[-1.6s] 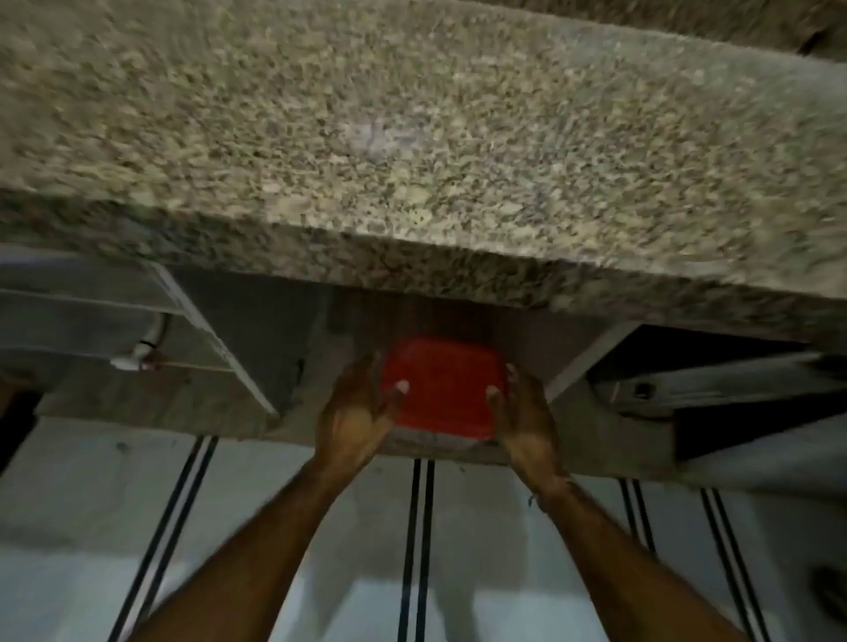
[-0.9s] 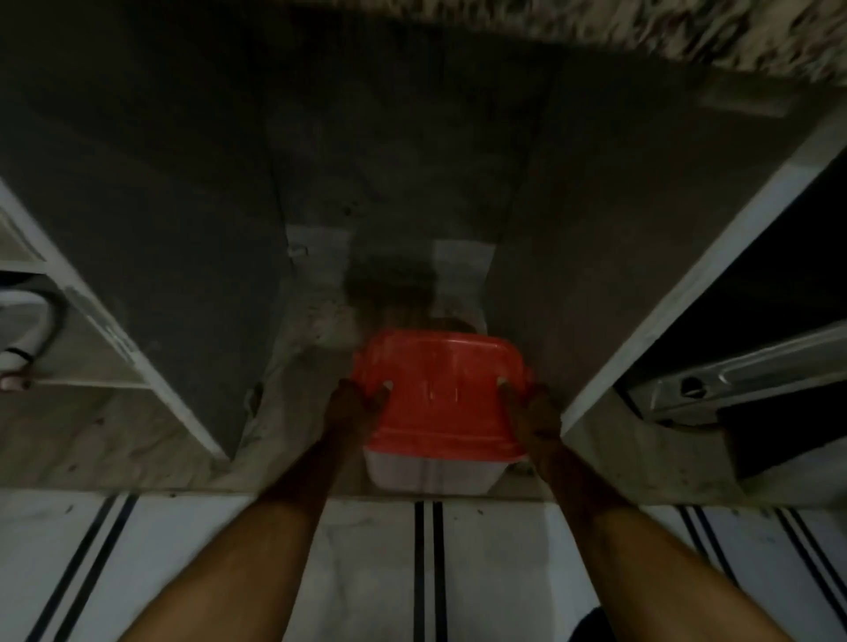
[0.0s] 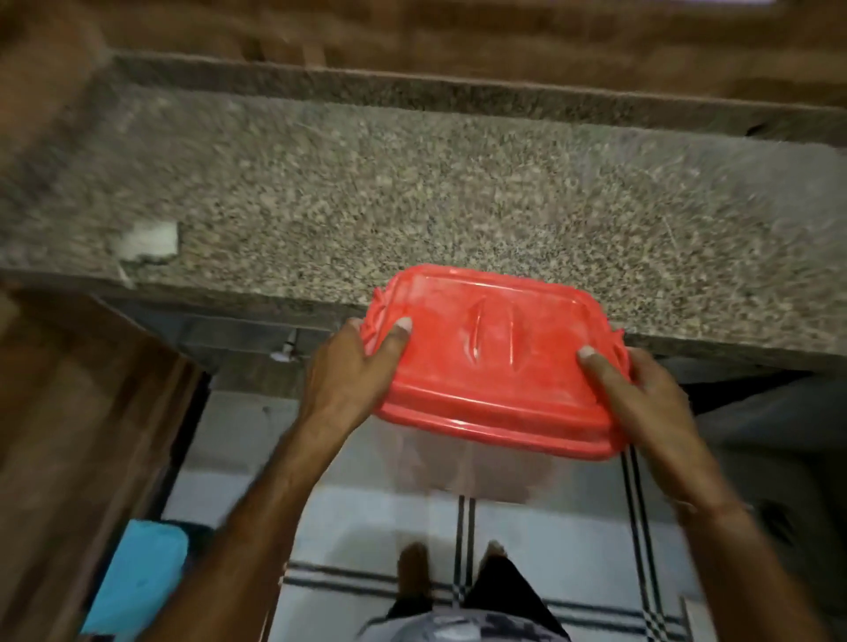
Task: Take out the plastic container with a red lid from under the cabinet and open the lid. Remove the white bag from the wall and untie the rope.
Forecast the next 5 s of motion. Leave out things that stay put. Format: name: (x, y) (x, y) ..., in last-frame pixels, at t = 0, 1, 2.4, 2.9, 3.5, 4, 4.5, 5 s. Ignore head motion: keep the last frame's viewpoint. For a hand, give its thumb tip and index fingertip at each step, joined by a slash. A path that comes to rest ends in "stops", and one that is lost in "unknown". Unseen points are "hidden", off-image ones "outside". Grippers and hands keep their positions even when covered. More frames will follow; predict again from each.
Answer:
translucent plastic container: (474, 443) (536, 169) (508, 157) stops
red plastic lid: (495, 357) (523, 133) (592, 82) (695, 203) (630, 246) (637, 226) stops
left hand: (403, 320)/(384, 338) (457, 75)/(465, 121) outside (662, 120)/(618, 84) (675, 126)/(626, 86) (653, 91)/(605, 56) (381, 5)/outside outside
right hand: (592, 348)/(591, 353) (629, 87)/(616, 116) (690, 38)/(695, 45) (784, 183)/(785, 184) (713, 231)/(732, 232) (710, 140)/(730, 128) outside outside

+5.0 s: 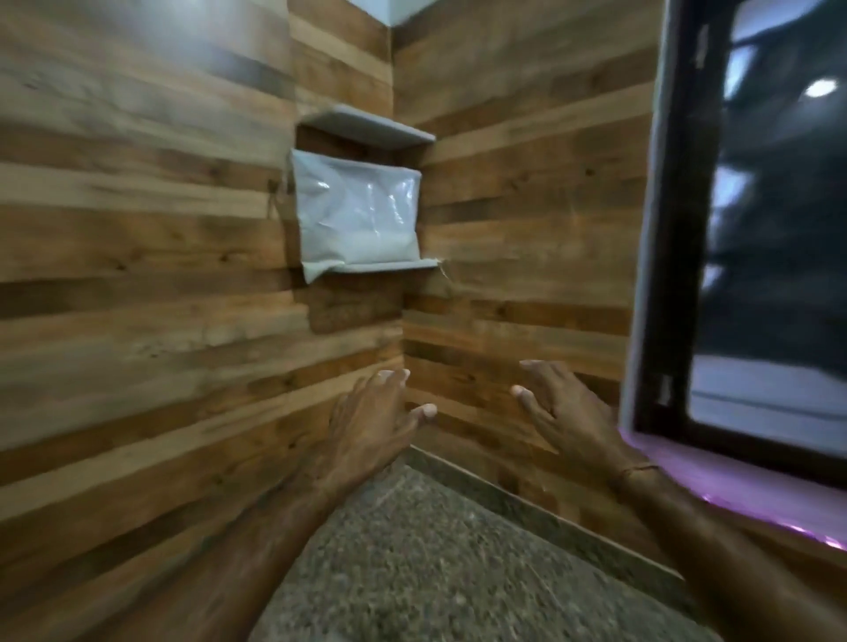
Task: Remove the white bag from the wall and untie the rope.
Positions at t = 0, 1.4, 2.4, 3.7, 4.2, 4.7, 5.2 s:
white zippered bag: (357, 212) (351, 220) (532, 596) outside outside outside outside
left hand: (435, 402)/(407, 368) (352, 163)/(333, 157) (506, 530)/(475, 528) (421, 641)/outside outside/(512, 616) outside outside
right hand: (516, 385)/(519, 360) (405, 175)/(410, 172) (614, 531)/(615, 528) (423, 611)/(436, 638) (569, 609)/(579, 638) (658, 628)/(654, 635) outside

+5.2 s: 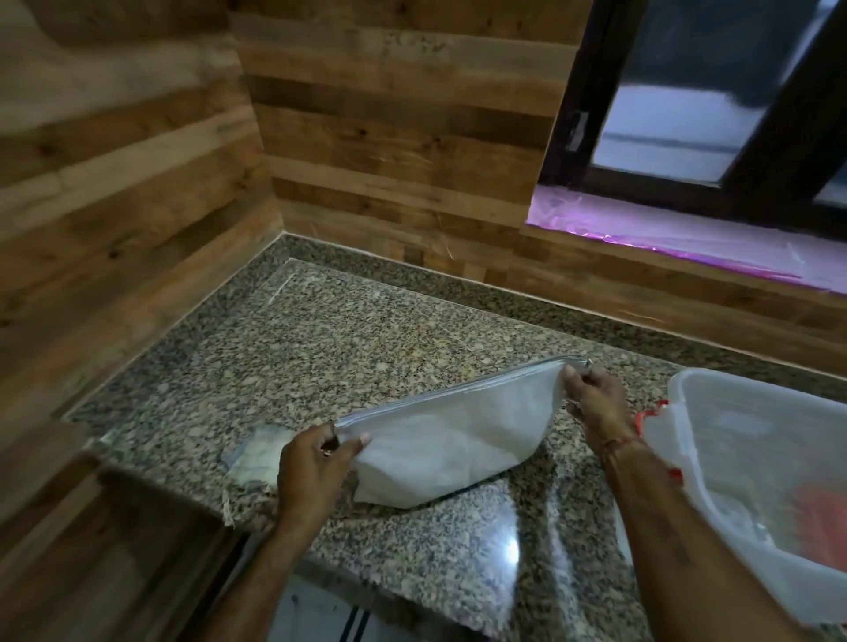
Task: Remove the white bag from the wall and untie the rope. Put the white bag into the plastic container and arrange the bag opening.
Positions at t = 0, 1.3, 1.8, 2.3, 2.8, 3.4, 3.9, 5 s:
white zippered bag: (450, 437) (452, 463) (447, 462) (436, 480) (509, 360) outside outside outside
left hand: (370, 433)/(332, 461) (332, 451)/(345, 456) (369, 448)/(374, 464) (390, 479)/(377, 471) (467, 325)/(437, 314) (800, 389)/(771, 352) (782, 393)/(774, 420) (807, 382)/(805, 366)
right hand: (563, 369)/(562, 377) (557, 421)/(544, 420) unknown

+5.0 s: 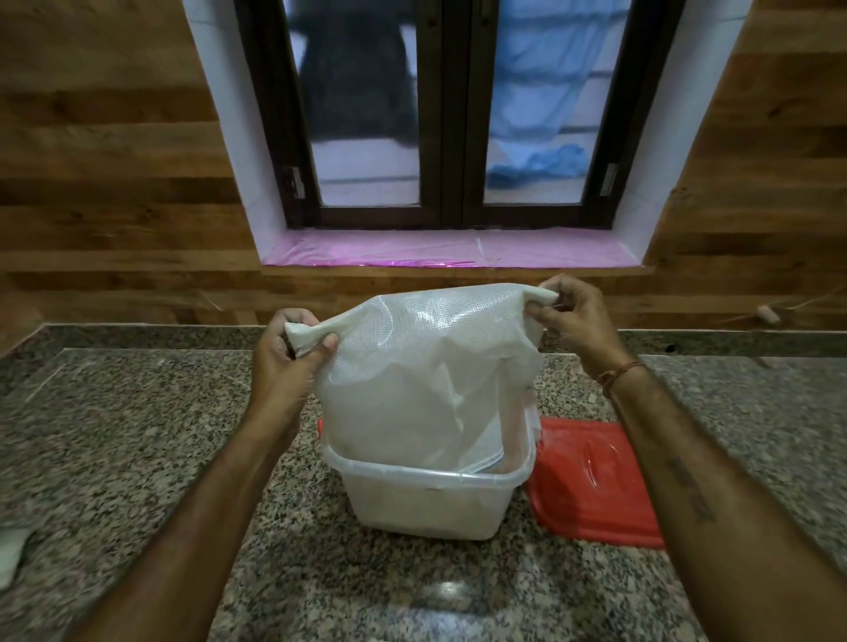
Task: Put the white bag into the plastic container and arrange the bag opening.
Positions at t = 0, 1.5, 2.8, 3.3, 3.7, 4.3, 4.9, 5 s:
white zippered bag: (426, 377) (427, 391) (427, 395) (439, 412) (432, 387) (426, 395) (438, 390) (438, 389)
left hand: (338, 337)/(320, 326) (366, 334)/(304, 305) (356, 336)/(365, 287) (390, 345)/(386, 345) (418, 326)/(404, 338) (481, 295)/(472, 286) (457, 274)/(455, 289) (461, 273)/(457, 289)
right hand: (526, 308)/(534, 301) (403, 321)/(414, 325) (401, 319)/(414, 322) (476, 319)/(478, 321) (499, 305)/(504, 275) (495, 333)/(497, 338) (502, 345)/(513, 348) (482, 349)/(505, 339)

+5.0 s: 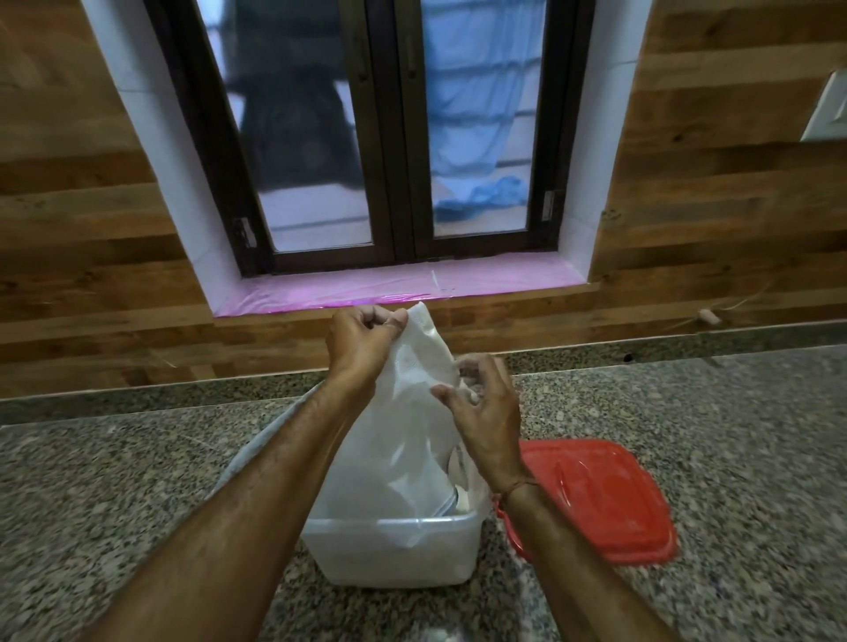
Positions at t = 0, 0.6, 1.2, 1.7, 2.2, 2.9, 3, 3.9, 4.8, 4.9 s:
white zippered bag: (390, 430) (373, 429) (379, 442) (386, 434) (389, 431) (387, 413) (382, 414) (388, 392) (318, 358) (266, 367)
left hand: (403, 311)/(401, 327) (405, 319)/(398, 319) (373, 369)/(396, 372) (353, 415)/(343, 395) (289, 391)/(288, 391) (284, 400)/(276, 404) (286, 398)/(278, 397) (288, 411)/(280, 404) (232, 384)/(231, 352) (174, 392)/(174, 367)
right hand: (430, 384)/(453, 371) (435, 384)/(446, 393) (450, 379)/(472, 389) (466, 380)/(469, 379) (469, 382)/(465, 380) (479, 380)/(470, 373) (479, 407)/(470, 398) (501, 371)/(488, 365) (405, 326)/(405, 326) (344, 336)/(345, 331)

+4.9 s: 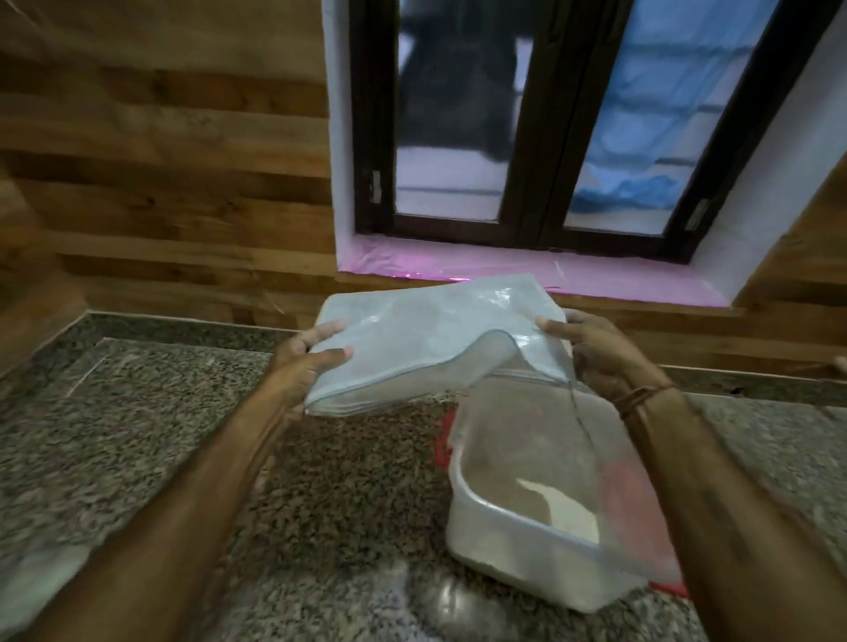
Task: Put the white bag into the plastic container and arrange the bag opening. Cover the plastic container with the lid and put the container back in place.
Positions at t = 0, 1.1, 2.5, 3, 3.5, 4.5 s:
red plastic lid: (642, 523) (642, 523) (644, 521) (648, 512) (655, 401) (531, 438)
white zippered bag: (437, 342) (296, 492) (270, 497) stops
left hand: (352, 352)/(347, 324) (236, 518)/(203, 480) (721, 487)/(672, 419) (716, 471)/(654, 409) (657, 375)/(629, 360) (499, 421)/(446, 399)
right hand: (535, 326)/(528, 320) (373, 483)/(382, 457) (729, 554)/(773, 524) (771, 520)/(776, 505) (828, 439)/(807, 414) (645, 432)/(652, 414)

